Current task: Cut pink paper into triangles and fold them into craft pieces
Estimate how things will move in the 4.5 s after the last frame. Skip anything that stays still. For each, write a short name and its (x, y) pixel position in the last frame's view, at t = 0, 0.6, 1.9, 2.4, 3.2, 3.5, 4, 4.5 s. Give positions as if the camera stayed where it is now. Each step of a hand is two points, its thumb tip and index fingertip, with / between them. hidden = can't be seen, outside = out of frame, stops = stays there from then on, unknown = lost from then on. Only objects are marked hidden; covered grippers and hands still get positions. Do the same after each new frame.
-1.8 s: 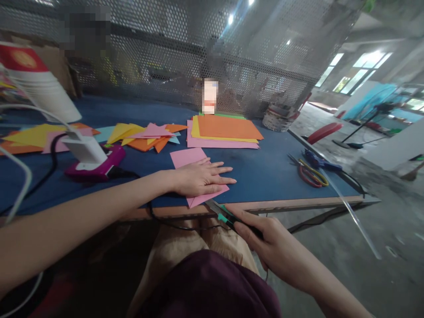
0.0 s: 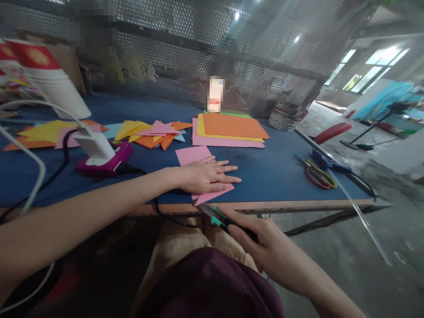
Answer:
black and green utility knife: (225, 223) (221, 230) (283, 170) stops
pink paper triangle: hidden hidden (214, 191) (200, 135) (161, 122) stops
right hand: (230, 226)/(213, 199) (230, 234)/(213, 207) (251, 175)/(248, 157) (230, 187)/(223, 168) (218, 198)/(212, 175) (219, 194)/(213, 172) (206, 200)/(210, 171) (208, 189)/(210, 170)

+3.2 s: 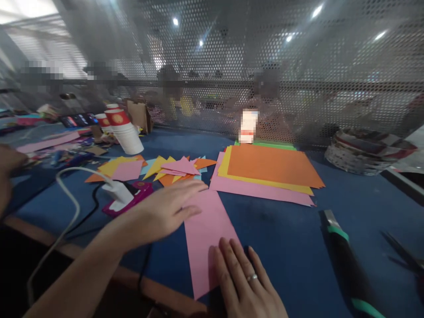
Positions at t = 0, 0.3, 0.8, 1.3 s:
left hand: (199, 208)/(207, 186) (184, 286)/(212, 236) (190, 277)/(207, 230) (187, 281)/(206, 232)
right hand: (215, 295)/(214, 251) (215, 292)/(215, 247) (190, 305)/(211, 246) (194, 290)/(212, 244)

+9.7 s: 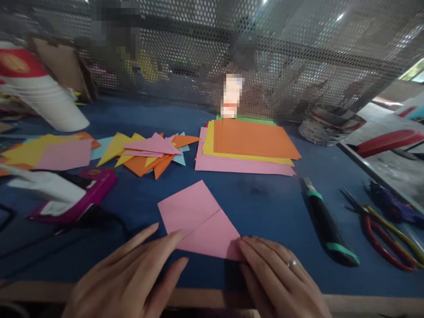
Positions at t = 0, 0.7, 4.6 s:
pink paper sheet: (199, 223) (199, 225) (205, 234)
left hand: (173, 255)/(181, 234) (201, 286)/(198, 238) unknown
right hand: (250, 269)/(237, 246) (234, 289)/(234, 246) (234, 245)/(244, 205)

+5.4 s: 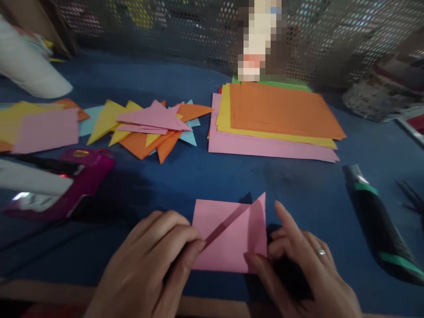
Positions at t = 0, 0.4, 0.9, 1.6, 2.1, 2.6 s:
right hand: (265, 252)/(280, 204) (264, 248)/(274, 204) (265, 251)/(278, 204) (262, 249)/(279, 204) (261, 248)/(277, 205) (257, 247)/(276, 205)

